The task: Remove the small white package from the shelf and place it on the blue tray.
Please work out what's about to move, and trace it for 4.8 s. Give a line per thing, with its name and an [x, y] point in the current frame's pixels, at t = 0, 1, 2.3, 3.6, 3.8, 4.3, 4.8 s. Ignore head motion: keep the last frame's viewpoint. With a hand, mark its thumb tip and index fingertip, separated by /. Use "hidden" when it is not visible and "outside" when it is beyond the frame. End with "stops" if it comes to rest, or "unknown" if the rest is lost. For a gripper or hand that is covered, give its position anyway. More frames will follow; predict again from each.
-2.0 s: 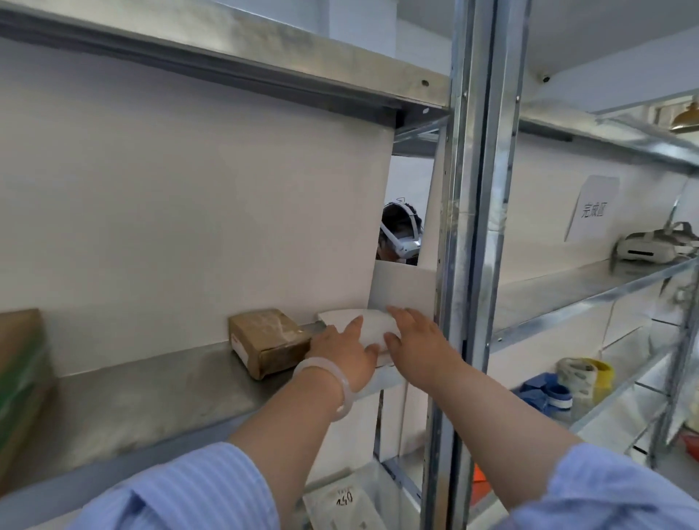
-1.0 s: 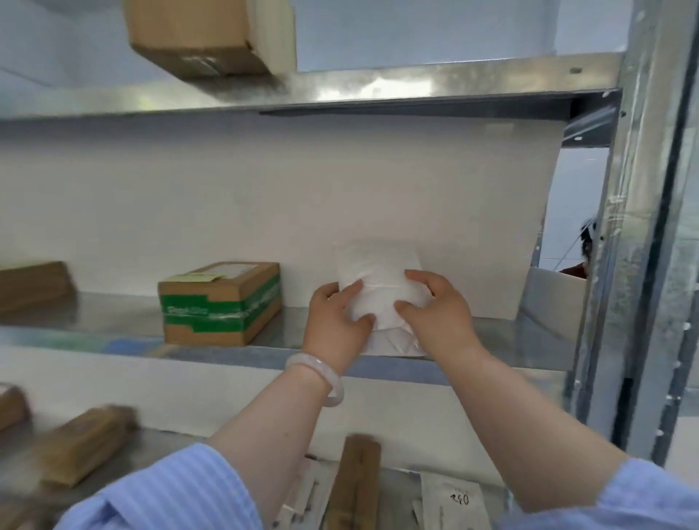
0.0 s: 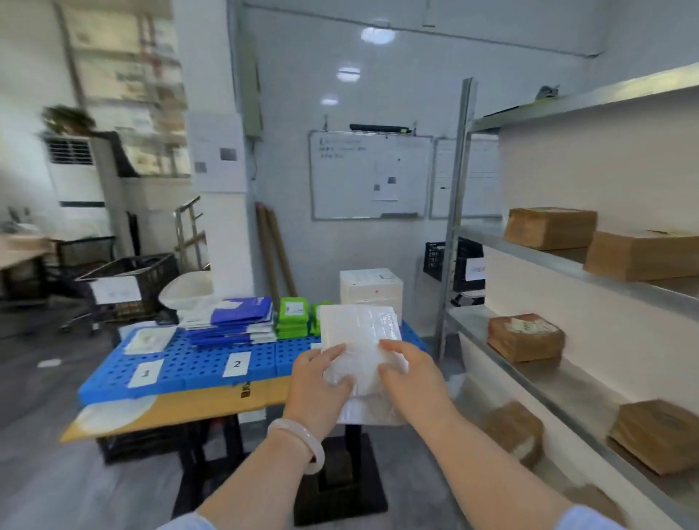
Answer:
plain white plastic package: [362, 358] [159, 324] [144, 326] hidden hidden hidden hidden
left hand: [352, 373]/[346, 340] [150, 333]/[146, 319] [141, 331]/[143, 322] [330, 381]/[352, 354] [370, 387]/[393, 362] [458, 375]/[480, 355] [524, 377]/[536, 360]
right hand: [384, 362]/[378, 338] [175, 322]/[168, 311] [146, 324]/[159, 314] [323, 386]/[360, 368] [361, 393]/[400, 378] [452, 377]/[490, 370] [533, 380]/[564, 373]

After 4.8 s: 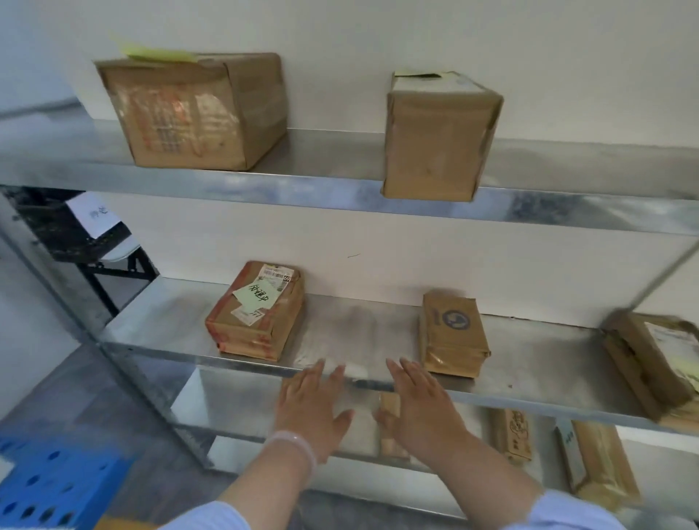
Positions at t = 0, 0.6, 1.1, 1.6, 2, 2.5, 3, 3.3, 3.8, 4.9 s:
left hand: [353, 401]/[342, 355] [431, 371]/[434, 329] [643, 460]/[647, 399] outside outside outside outside outside outside outside
right hand: [373, 401]/[388, 352] [433, 368]/[460, 331] [675, 492]/outside outside outside outside outside outside outside outside

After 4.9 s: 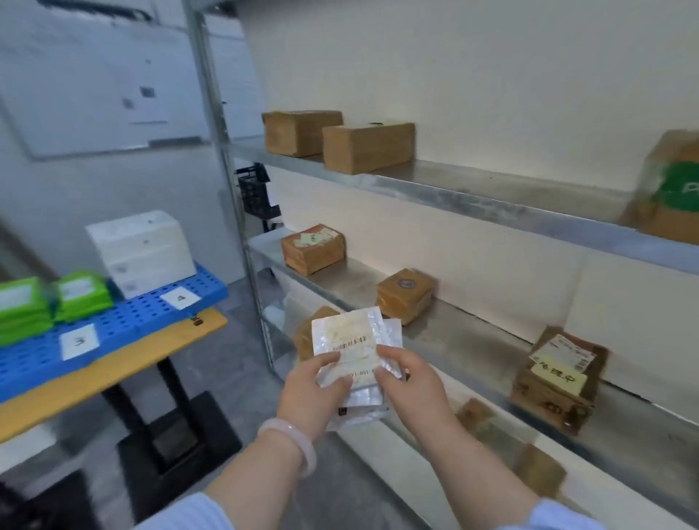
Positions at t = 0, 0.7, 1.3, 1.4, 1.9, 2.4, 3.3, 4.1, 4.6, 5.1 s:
white barcode packet bundle: [355, 361] outside outside outside outside outside stops
left hand: [348, 376]/[343, 353] outside outside outside outside outside outside [193, 450]/[234, 403] outside/[440, 514] outside
right hand: [380, 370]/[374, 349] outside outside outside outside outside outside [177, 485]/[239, 444] outside outside

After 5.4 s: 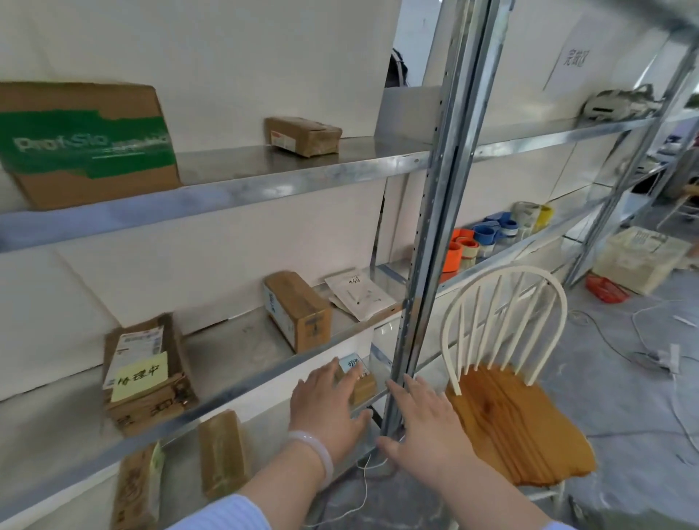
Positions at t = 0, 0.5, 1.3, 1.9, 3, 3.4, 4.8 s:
white mailer marked 032: [359, 294] [359, 294] [359, 292] [366, 276] outside hidden hidden
left hand: [371, 403]/[359, 355] [374, 323]/[364, 298] [358, 301]/[345, 294] [368, 290]/[352, 276] unknown
right hand: [373, 430]/[388, 369] [375, 316]/[383, 288] [368, 289]/[365, 278] [375, 274]/[368, 257] outside unknown

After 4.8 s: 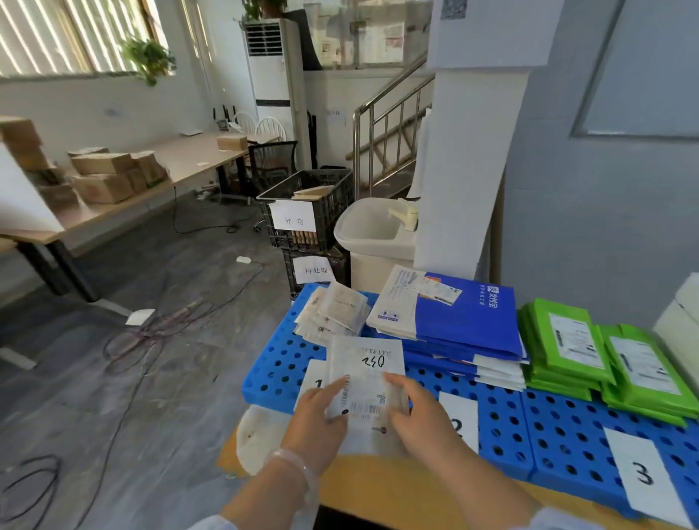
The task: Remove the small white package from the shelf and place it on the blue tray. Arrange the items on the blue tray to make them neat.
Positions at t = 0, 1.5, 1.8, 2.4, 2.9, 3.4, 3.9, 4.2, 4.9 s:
white mailer marked 032: [366, 393] [359, 328] stops
left hand: [340, 411]/[345, 373] [345, 313]/[350, 286] [406, 396]/[422, 350] outside unknown
right hand: [394, 405]/[384, 371] [341, 328]/[363, 306] [405, 425]/[460, 396] unknown

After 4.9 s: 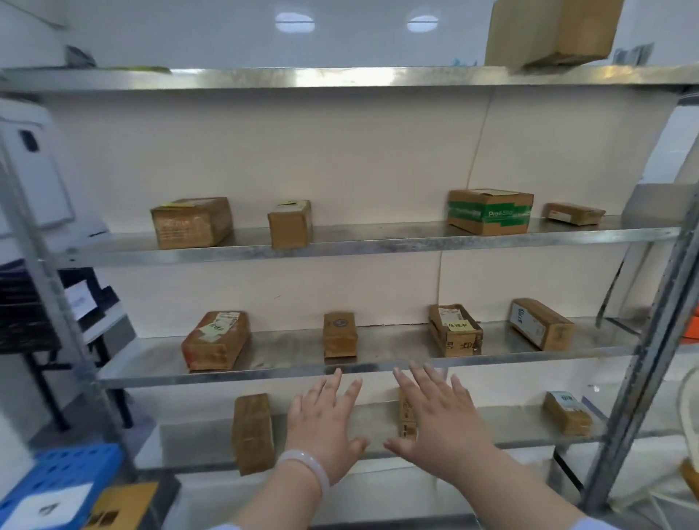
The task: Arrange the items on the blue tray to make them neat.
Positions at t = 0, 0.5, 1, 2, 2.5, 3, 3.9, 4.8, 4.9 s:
left hand: [370, 427]/[358, 369] outside/[361, 503] outside outside outside outside outside outside outside
right hand: [382, 433]/[397, 361] outside/[420, 495] outside outside outside [3, 514]/[7, 457] [28, 460]/[3, 448] outside outside

